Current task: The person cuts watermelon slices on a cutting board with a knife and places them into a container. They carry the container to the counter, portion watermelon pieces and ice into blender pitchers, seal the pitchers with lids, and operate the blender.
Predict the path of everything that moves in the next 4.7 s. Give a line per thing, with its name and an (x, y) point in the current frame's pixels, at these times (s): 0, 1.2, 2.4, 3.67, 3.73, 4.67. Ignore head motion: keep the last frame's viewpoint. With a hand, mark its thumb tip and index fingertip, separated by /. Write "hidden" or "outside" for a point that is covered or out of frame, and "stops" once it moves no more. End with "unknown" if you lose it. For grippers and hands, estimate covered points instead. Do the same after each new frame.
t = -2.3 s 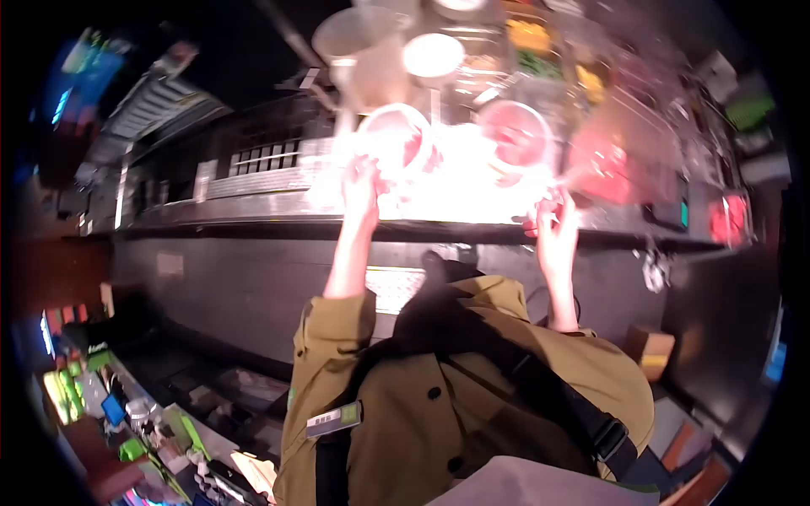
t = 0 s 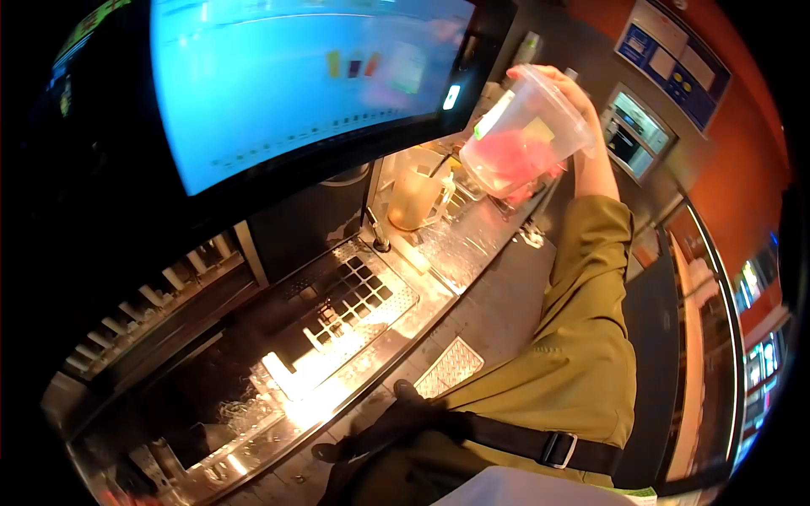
clear plastic cup with watermelon pieces: (524, 137) (517, 113) (498, 229) outside outside outside
clear blender pitcher with watermelon: (533, 172) (533, 172) (514, 181) (354, 272) (350, 265) (344, 243)
left hand: (139, 486)/(128, 476) (507, 41)/(493, 48) (502, 197)/(456, 185) outside outside outside
right hand: (532, 74)/(511, 70) (530, 148)/(522, 151) (541, 192)/(538, 201) (398, 270)/(398, 266) (393, 263)/(394, 259) (451, 175)/(475, 154)

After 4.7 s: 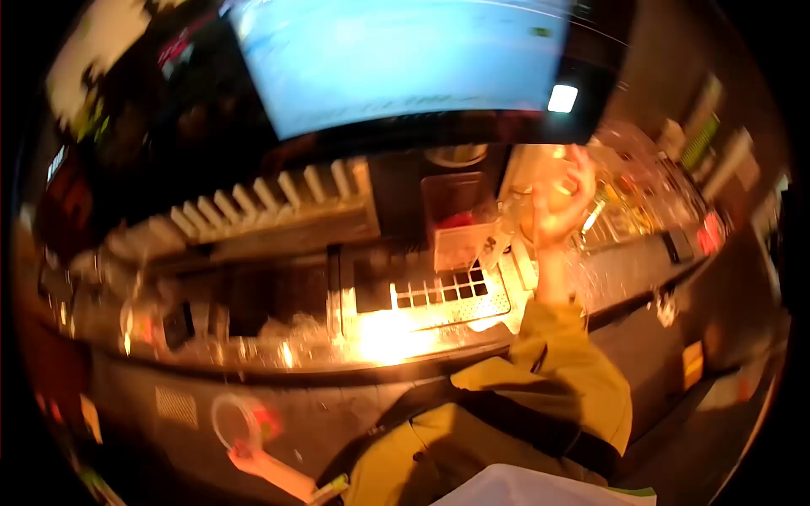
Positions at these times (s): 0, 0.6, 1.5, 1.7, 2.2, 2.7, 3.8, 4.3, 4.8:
clear plastic cup with watermelon pieces: (246, 423) (188, 437) (128, 321) (137, 327) stops
metal ice scoop: hidden hidden hidden (263, 332) (272, 298) (322, 167) (279, 306) (270, 295) (261, 286)
tall clear measuring cup: hidden (124, 305) (117, 287) (116, 283) hidden hidden (179, 408) (217, 437) (184, 347)
left hand: (228, 445)/(230, 440) (177, 457)/(177, 455) (101, 300)/(101, 297) (117, 289)/(118, 286) unknown
right hand: (527, 184)/(563, 170) (399, 267)/(404, 257) (264, 328)/(270, 326) (267, 328)/(273, 326) unknown

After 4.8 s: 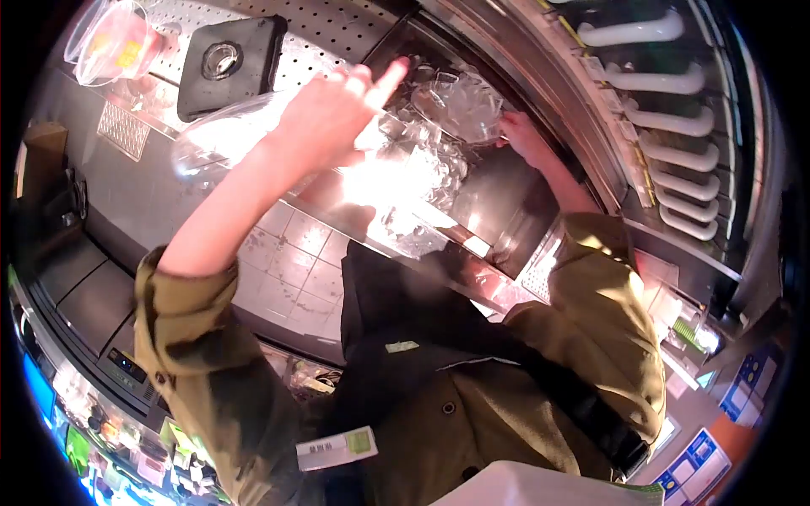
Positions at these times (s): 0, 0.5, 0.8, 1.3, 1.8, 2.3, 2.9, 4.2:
metal ice scoop: (461, 106) (567, 137) (457, 126) (432, 182) (497, 127) (469, 134) (456, 173) hidden
tall clear measuring cup: (234, 134) (396, 107) (205, 164) (180, 142) (295, 112) (256, 36) (331, 81) (630, 289)
left hand: (360, 133)/(399, 61) (433, 149)/outside (178, 208)/(64, 204) (221, 179)/(81, 172) (385, 160)/(416, 49) (339, 56)/(140, 57) (344, 145)/(301, 46) (633, 361)/(674, 326)
right hand: (496, 119)/(488, 125) (628, 151)/(626, 157) (469, 140)/(477, 144) (464, 175)/(466, 178) (577, 142)/(572, 146) (494, 140)/(504, 144) (493, 180)/(495, 178) (636, 324)/(643, 322)

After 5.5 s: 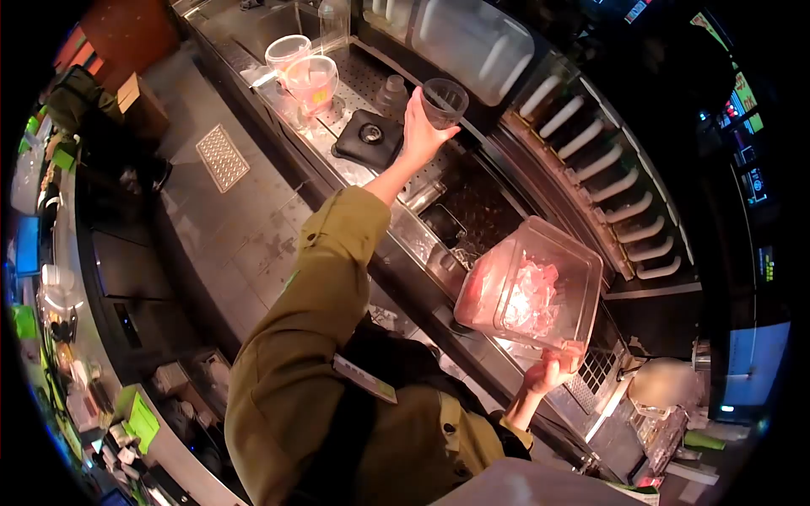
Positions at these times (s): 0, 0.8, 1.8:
clear blender pitcher with watermelon: (532, 286) (324, 180) (192, 30)
black square blender lid: (368, 138) (209, 124) (187, 10)
tall clear measuring cup: (442, 105) (449, 142) (449, 142)
left hand: (457, 129)/(417, 86) (204, 129)/(197, 125) (181, 13)/(183, 6)
right hand: (550, 356)/(561, 351) (352, 184)/(360, 174) (205, 35)/(211, 31)

